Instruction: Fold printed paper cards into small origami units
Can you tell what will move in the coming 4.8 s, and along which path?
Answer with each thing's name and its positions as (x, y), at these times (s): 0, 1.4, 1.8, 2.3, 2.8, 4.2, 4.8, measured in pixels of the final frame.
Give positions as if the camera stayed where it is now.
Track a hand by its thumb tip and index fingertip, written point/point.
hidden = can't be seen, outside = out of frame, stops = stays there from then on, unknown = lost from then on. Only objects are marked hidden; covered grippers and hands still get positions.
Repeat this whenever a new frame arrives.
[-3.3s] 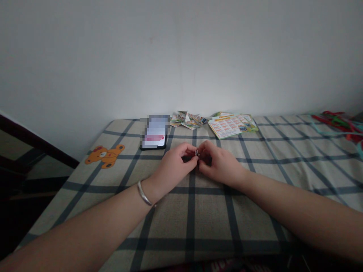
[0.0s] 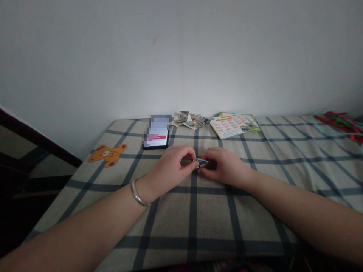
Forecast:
right hand: (200, 171)/(203, 168) (202, 162)/(202, 163) (202, 161)/(205, 164) (202, 163)/(201, 163) (204, 166)/(202, 166) stops

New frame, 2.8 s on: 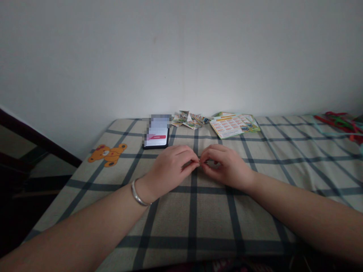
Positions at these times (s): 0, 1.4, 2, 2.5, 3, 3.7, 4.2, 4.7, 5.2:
small folded paper origami unit: (200, 162) (200, 161) (200, 161) (199, 158) (199, 153) (200, 153) (199, 156) (199, 159) (198, 162)
left hand: (197, 163)/(196, 164) (191, 163)/(195, 165) (194, 162)/(195, 163) (193, 160)/(195, 155) (191, 157)/(193, 148) (190, 155)/(193, 148) (194, 160)/(194, 150) (195, 161)/(196, 154) (194, 162)/(196, 161)
right hand: (204, 166)/(202, 166) (208, 167)/(207, 167) (206, 164)/(207, 164) (206, 162)/(208, 163) (207, 155)/(208, 149) (211, 151)/(209, 147) (202, 163)/(201, 157) (203, 162)/(202, 161) (201, 162)/(201, 163)

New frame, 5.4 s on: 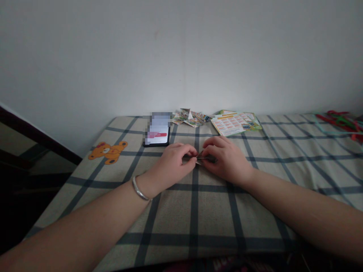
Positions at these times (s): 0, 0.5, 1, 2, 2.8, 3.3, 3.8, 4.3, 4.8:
left hand: (194, 158)/(197, 157) (192, 159)/(196, 157) (194, 159)/(200, 155) (194, 162)/(192, 162) (196, 160)/(190, 162) (200, 162)/(197, 147) (198, 162)/(197, 150) (198, 160)/(197, 153) (197, 159)/(198, 155)
right hand: (204, 160)/(204, 159) (206, 160)/(207, 160) (206, 159)/(205, 156) (206, 165)/(210, 163) (205, 160)/(210, 162) (205, 162)/(210, 162) (204, 163)/(199, 162) (202, 161)/(205, 161) (203, 158)/(209, 160)

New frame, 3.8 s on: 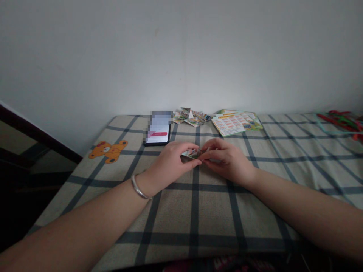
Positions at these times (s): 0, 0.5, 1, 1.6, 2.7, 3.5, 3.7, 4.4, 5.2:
left hand: (199, 162)/(198, 149) (198, 160)/(197, 152) (197, 158)/(199, 154) (197, 158)/(197, 151) (198, 160)/(193, 162) (191, 155)/(193, 157) (188, 152)/(193, 155) (196, 160)/(194, 155) (192, 155)/(193, 156)
right hand: (204, 163)/(200, 161) (203, 160)/(206, 160) (203, 158)/(210, 159) (203, 160)/(203, 158) (202, 161)/(205, 162) (209, 158)/(204, 158) (212, 156)/(204, 156) (206, 159)/(203, 154) (207, 157)/(208, 158)

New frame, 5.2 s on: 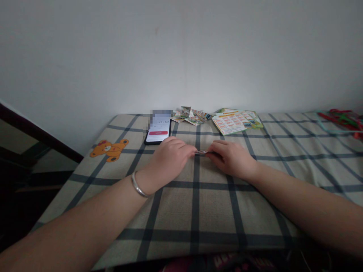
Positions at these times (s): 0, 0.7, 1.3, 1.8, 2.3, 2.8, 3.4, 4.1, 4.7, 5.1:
small folded paper origami unit: (201, 153) (197, 141) (197, 145) (197, 148) (199, 136) (187, 120) stops
printed calendar card with green back: (229, 123) (229, 123) (229, 123) (229, 123) (229, 123) (229, 123) (229, 123) (230, 121) (222, 133) (210, 140)
left hand: (193, 154)/(194, 155) (183, 145)/(189, 141) (184, 145)/(191, 137) (185, 146)/(188, 144) (188, 154)/(189, 153) (190, 156)/(192, 154) (190, 156)/(192, 153) (191, 156)/(194, 154) (190, 156)/(196, 145) (189, 156)/(195, 147)
right hand: (208, 155)/(208, 156) (213, 147)/(208, 145) (213, 150)/(210, 150) (212, 151)/(210, 152) (210, 140)/(212, 142) (195, 125)/(196, 127) (207, 130)/(206, 126) (227, 133)/(228, 133) (220, 144)/(223, 147) (213, 160)/(214, 162)

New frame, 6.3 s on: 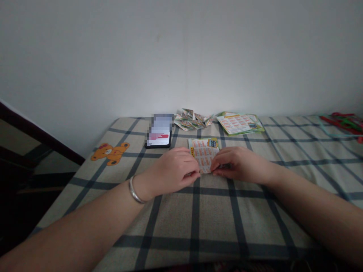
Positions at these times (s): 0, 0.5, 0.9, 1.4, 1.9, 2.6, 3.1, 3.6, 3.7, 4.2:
printed calendar card with green back: (204, 156) (205, 171) (203, 168) (203, 164) (204, 165) (205, 165) (206, 165) (202, 162) (202, 161) (202, 158)
left hand: (201, 174)/(198, 175) (190, 162)/(195, 150) (192, 163)/(197, 153) (194, 159)/(198, 153) (194, 163)/(201, 154) (193, 159)/(200, 151) (194, 157)/(203, 151) (192, 153)/(198, 148) (191, 152)/(197, 148) (190, 151)/(195, 146)
right hand: (216, 173)/(213, 175) (216, 187)/(215, 188) (208, 167)/(207, 168) (206, 159)/(206, 160) (205, 158)/(209, 157) (206, 155)/(210, 154) (207, 155)/(209, 152) (207, 155)/(209, 151) (208, 155)/(209, 150) (208, 152)/(211, 147)

